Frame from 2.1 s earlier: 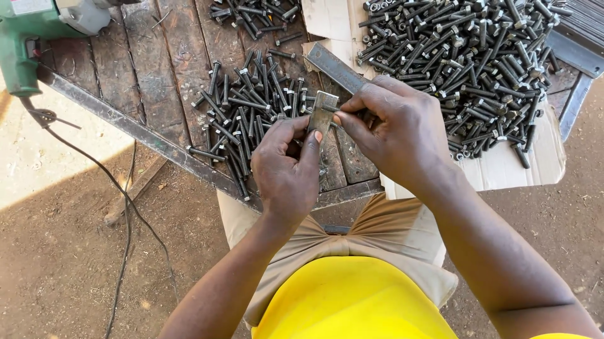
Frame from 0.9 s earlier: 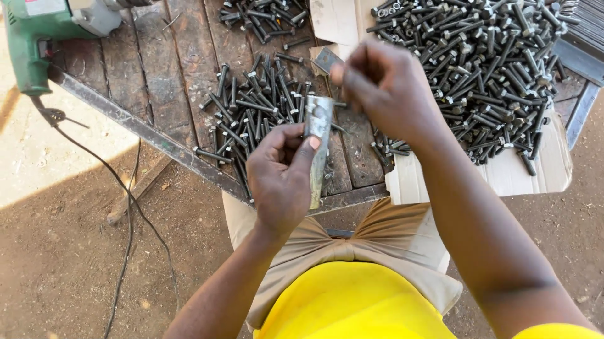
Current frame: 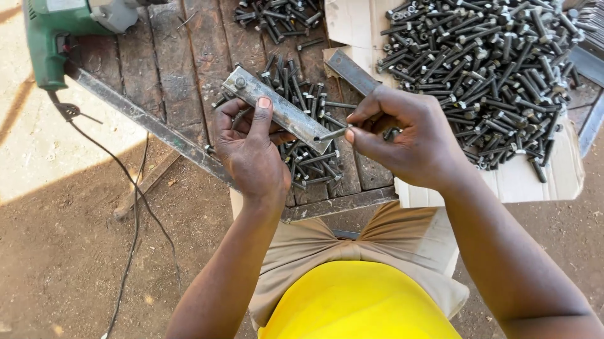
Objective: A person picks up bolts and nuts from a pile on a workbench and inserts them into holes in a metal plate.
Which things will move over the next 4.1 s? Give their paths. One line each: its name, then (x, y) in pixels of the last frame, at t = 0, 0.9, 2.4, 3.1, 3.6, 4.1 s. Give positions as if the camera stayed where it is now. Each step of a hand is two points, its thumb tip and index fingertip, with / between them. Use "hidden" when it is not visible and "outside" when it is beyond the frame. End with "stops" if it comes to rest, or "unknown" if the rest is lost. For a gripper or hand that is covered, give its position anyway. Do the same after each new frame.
yellow-stained metal angle bracket: (278, 110) (330, 110) (350, 148) (356, 162) (362, 167) (369, 170)
dark hex bolt: (240, 83) hidden (331, 100) (380, 119) (348, 121) (355, 124)
small steel hex nut: hidden hidden (456, 177) (433, 126) (395, 122) (395, 125)
left hand: (261, 100)/(251, 106) (315, 101)/(319, 91) (332, 111)/(352, 109) (352, 124)/(357, 113) (344, 120)/(365, 128) (354, 123)/(368, 140)
right hand: (348, 134)/(354, 125) (388, 159)/(393, 141) (453, 172)/(453, 171) (445, 129)/(436, 124) (394, 124)/(405, 123) (393, 128)/(402, 130)

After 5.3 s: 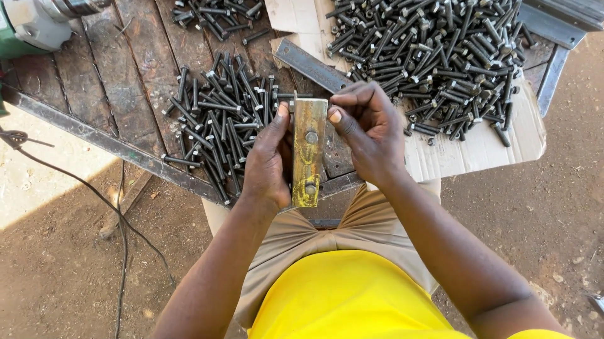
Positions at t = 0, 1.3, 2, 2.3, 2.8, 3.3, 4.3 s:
yellow-stained metal angle bracket: (309, 153) (317, 163) (322, 167) stops
dark hex bolt: (292, 105) (301, 113) (303, 118) (302, 119) (303, 119) (307, 126) (311, 119)
small steel hex nut: (331, 105) (345, 118) (350, 120) (346, 123) (348, 121) (352, 127) (350, 126)
left hand: (300, 104)/(306, 117) (302, 119)/(317, 123) (309, 120)/(322, 122) (314, 115)/(324, 124) (302, 112)/(321, 133) (308, 118)/(324, 145) (311, 113)/(322, 148)
right hand: (332, 108)/(335, 102) (346, 124)/(346, 110) (353, 130)/(353, 106) (346, 130)/(355, 115) (348, 126)/(350, 111) (369, 111)/(352, 112) (341, 130)/(345, 138)

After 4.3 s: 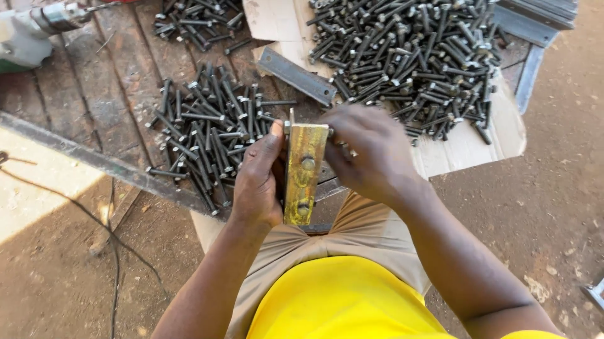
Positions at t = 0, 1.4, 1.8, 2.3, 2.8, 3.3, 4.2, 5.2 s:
yellow-stained metal angle bracket: (304, 173) (261, 156) (269, 153) (270, 156) (259, 148) (267, 148) (269, 146) (260, 143)
dark hex bolt: (287, 127) hidden hidden hidden hidden hidden (234, 99) (226, 98)
small steel hex nut: (330, 132) (257, 103) (265, 101) (274, 101) (258, 91) (269, 96) (275, 91) (267, 90)
small steel hex nut: hidden hidden (347, 157) (307, 188) (303, 189) (296, 190) (298, 181) hidden
left hand: (287, 121)/(300, 155) (242, 120)/(260, 108) (249, 116)/(268, 104) (245, 119)/(267, 108) (234, 111)/(260, 102) (246, 105)/(273, 109) (232, 101)/(266, 101) (216, 105)/(258, 101)
right hand: (321, 136)/(326, 144) (361, 144)/(366, 136) (348, 164)/(348, 150) (309, 190)/(306, 180) (303, 191)/(302, 183) (303, 192)/(298, 193) (318, 170)/(310, 172) (299, 183)/(296, 185)

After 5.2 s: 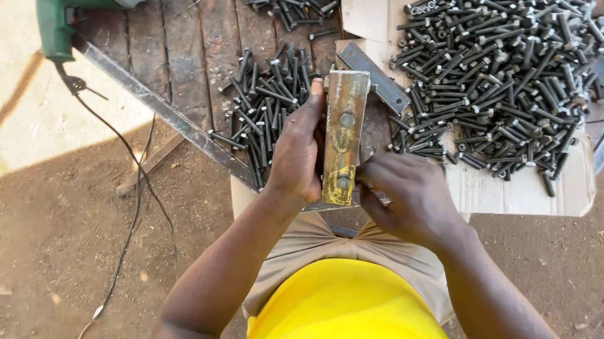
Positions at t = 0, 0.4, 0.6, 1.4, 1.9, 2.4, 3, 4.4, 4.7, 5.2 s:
yellow-stained metal angle bracket: (343, 137) (236, 70) (170, 19) (165, 45) stops
grey metal angle bracket: (376, 77) (376, 77) (376, 77) (376, 77) (380, 81) (395, 95) (367, 117) (369, 136) (354, 126) (347, 121)
dark hex bolt: hidden hidden hidden hidden hidden hidden hidden (394, 93) (364, 81) (350, 77)
dark hex bolt: hidden hidden hidden hidden hidden hidden hidden (406, 124) (403, 131) (385, 174)
left hand: (315, 88)/(354, 95) (258, 76)/(215, 43) (180, 45)/(152, 13) (258, 81)/(255, 73) (366, 94)/(381, 88) (385, 96)/(393, 98) (361, 112)/(366, 103) (359, 131)/(361, 121) (340, 123)/(346, 113) (330, 121)/(330, 111)
right hand: (366, 185)/(363, 186) (354, 188)/(348, 174) (352, 196)/(348, 181) (357, 196)/(355, 190) (428, 172)/(425, 169) (477, 131)/(479, 121) (477, 106)/(477, 101) (417, 138)/(418, 127) (425, 147)/(423, 137) (394, 179)/(392, 176)

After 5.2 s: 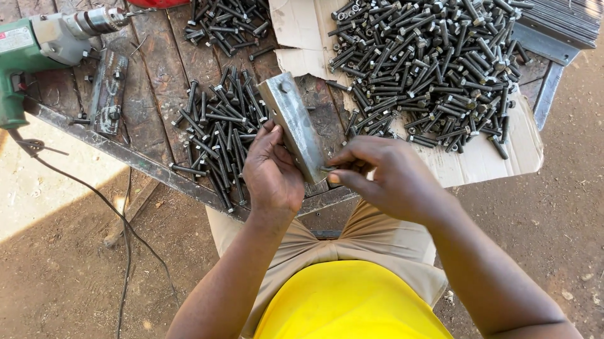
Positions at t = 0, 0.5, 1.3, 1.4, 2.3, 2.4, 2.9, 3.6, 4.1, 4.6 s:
grey metal angle bracket: (295, 128) (283, 129) (301, 127) (305, 124) (294, 120) (294, 122) (292, 121) (287, 126) (282, 129) (293, 134)
dark hex bolt: (284, 88) (275, 100) (297, 92) (299, 91) (292, 91) (291, 92) (288, 90) (287, 97) (279, 96) (294, 102)
dark hex bolt: (327, 170) (323, 172) (315, 173) (319, 170) (310, 166) (311, 167) (310, 166) (306, 175) (299, 176) (306, 184)
left hand: (275, 131)/(274, 122) (314, 129)/(245, 98) (304, 126)/(268, 75) (309, 124)/(273, 74) (299, 123)/(266, 78) (300, 126)/(267, 80) (299, 125)/(266, 78) (297, 133)/(264, 83) (288, 131)/(251, 81) (299, 133)/(261, 89)
right hand: (336, 173)/(335, 171) (306, 189)/(318, 177) outside outside (398, 3)/outside outside outside (319, 41)/(312, 32) (324, 9)/(322, 9) (326, 99)/(322, 88)

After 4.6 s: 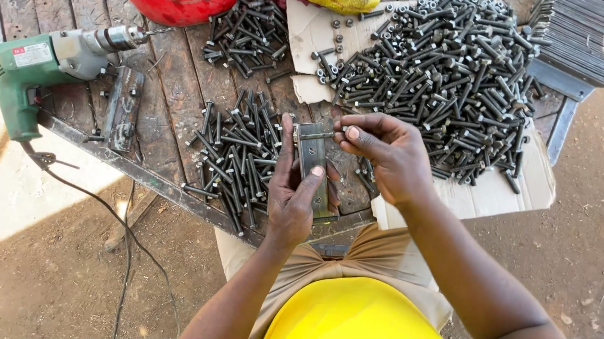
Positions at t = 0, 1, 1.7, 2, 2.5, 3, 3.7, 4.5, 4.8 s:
grey metal angle bracket: (314, 169) (328, 204) (338, 204) (344, 208) (351, 211) (350, 210) (330, 197) (306, 180) (307, 180)
dark hex bolt: (315, 136) (330, 164) (348, 172) (355, 176) (362, 178) (358, 179) (324, 157) (293, 144) (297, 145)
dark hex bolt: (324, 219) (331, 256) (335, 255) (341, 260) (348, 263) (348, 262) (344, 245) (331, 228) (327, 231)
small steel hex nut: (341, 134) (350, 165) (364, 175) (369, 179) (378, 182) (373, 183) (336, 154) (308, 139) (313, 141)
left hand: (320, 168)/(282, 120) (331, 203)/(309, 145) (338, 209)/(331, 149) (341, 212)/(337, 152) (349, 218)/(349, 157) (350, 216)/(342, 155) (336, 196)/(302, 141) (312, 179)/(267, 129) (314, 184)/(275, 130)
right hand: (348, 134)/(344, 121) (348, 170)/(354, 154) (366, 178)/(362, 175) (369, 186)/(369, 181) (385, 191)/(387, 192) (466, 185)/(473, 182) (458, 188)/(466, 183) (344, 224)/(350, 211) (341, 230)/(340, 216)

